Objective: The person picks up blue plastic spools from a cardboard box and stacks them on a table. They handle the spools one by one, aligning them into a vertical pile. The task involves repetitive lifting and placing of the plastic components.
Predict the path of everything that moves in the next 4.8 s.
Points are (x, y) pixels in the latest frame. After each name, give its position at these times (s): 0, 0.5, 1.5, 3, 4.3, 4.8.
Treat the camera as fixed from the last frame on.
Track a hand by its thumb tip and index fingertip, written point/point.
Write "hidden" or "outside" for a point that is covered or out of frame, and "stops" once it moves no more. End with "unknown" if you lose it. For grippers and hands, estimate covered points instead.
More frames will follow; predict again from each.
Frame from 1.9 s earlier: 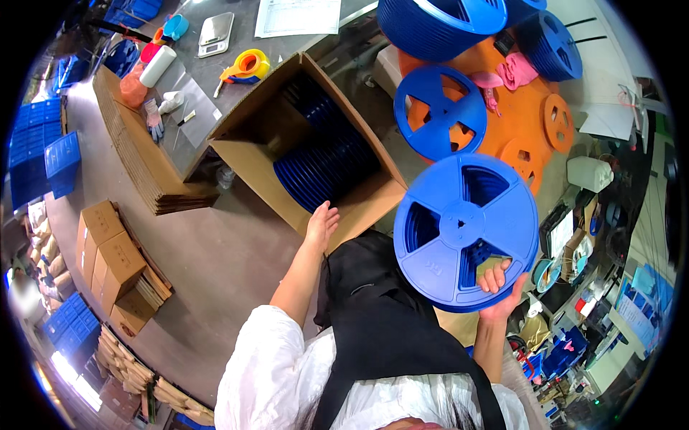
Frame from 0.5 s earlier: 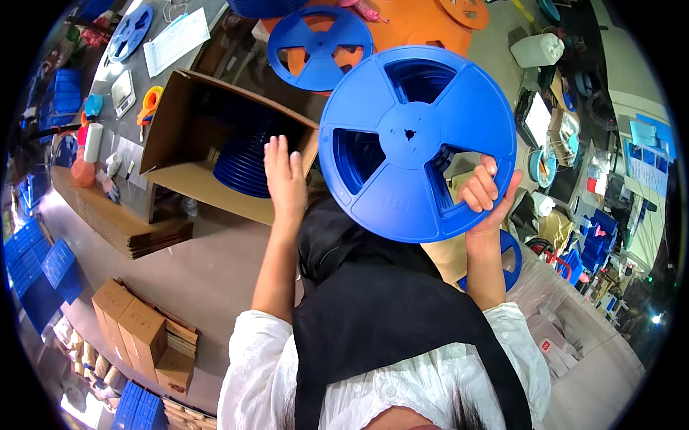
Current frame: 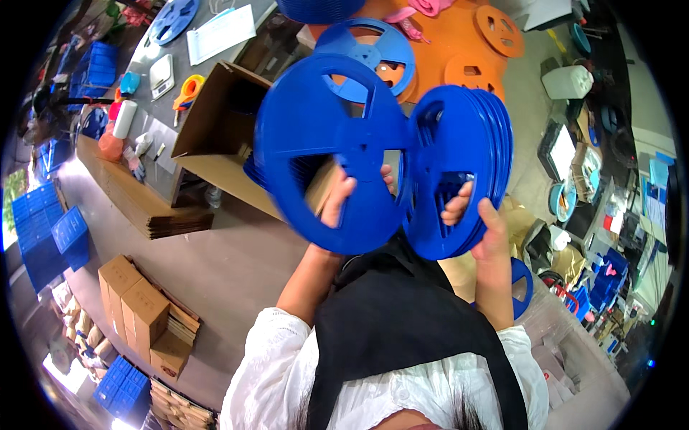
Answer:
stack of blue plastic spools: (456, 172) (452, 198) (445, 160) (468, 185) (420, 185) (411, 178)
blue plastic spool: (342, 150) (317, 148) (233, 180) (332, 150) (243, 138) (247, 135)
left hand: (352, 178)/(370, 154) (307, 163)/(343, 146) (231, 213)/(259, 172) (314, 175)/(357, 159) (245, 135)/(254, 130) (245, 127)/(253, 126)
right hand: (486, 199)/(463, 190) (492, 193)/(476, 187) (536, 212)/(520, 192) (501, 182)/(486, 170) (460, 184)/(446, 183) (447, 180)/(436, 181)

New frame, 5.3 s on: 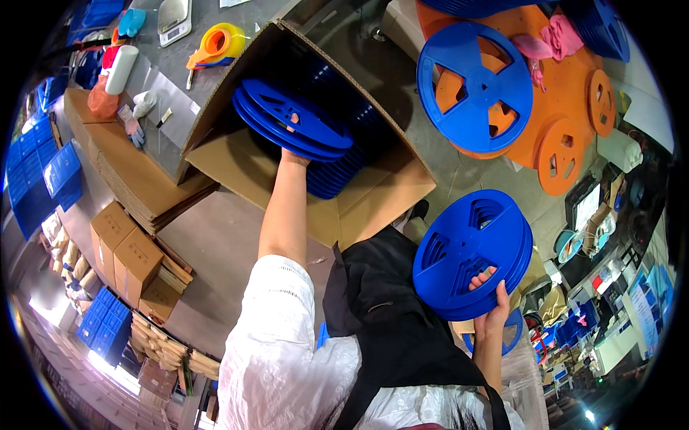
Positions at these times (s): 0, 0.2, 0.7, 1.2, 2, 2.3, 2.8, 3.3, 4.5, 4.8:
stack of blue plastic spools: (473, 254) (472, 255) (472, 256) (485, 252) (509, 310) (513, 318) (510, 315) (506, 306) (521, 298) (526, 303)
blue plastic spool: hidden hidden hidden (485, 247) (515, 301) (509, 304) (497, 297) (510, 299) (525, 303) (523, 301)
left hand: (296, 114)/(303, 108) (297, 109)/(308, 103) (286, 112)/(303, 112) (306, 155)/(307, 151) (464, 336)/(470, 320) (467, 312)/(461, 315) (464, 288)/(467, 293) (464, 318)/(466, 304) (519, 335)/(544, 313) (467, 266)/(465, 237)
right hand: (504, 279)/(493, 267) (503, 280)/(492, 270) (502, 281)/(491, 270) (536, 277)/(520, 264) (550, 322)/(543, 301) (558, 312)/(548, 301) (557, 287)/(544, 283) (556, 287)/(542, 282) (559, 345)/(551, 341) (559, 353)/(551, 344)

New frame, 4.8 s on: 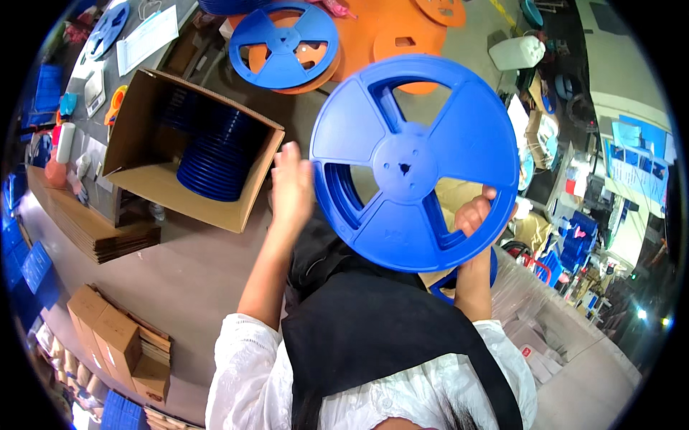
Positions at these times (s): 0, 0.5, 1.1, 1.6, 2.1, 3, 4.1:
stack of blue plastic spools: (412, 166) (408, 148) (434, 179) (420, 160) (425, 157) (429, 142) (426, 164)
blue plastic spool: (407, 166) (385, 151) (270, 177) (229, 182) (199, 200) (297, 171) (264, 175)
left hand: (321, 167)/(304, 141) (379, 194)/(344, 153) (254, 201)/(297, 182) (221, 221)/(259, 188) (196, 242)/(222, 203) (308, 199)/(329, 174) (249, 206)/(295, 167)
right hand: (522, 207)/(493, 194) (489, 211)/(437, 182) (465, 176)/(448, 173) (502, 198)/(478, 183) (500, 195)/(491, 184) (457, 200)/(435, 180) (499, 188)/(472, 174)

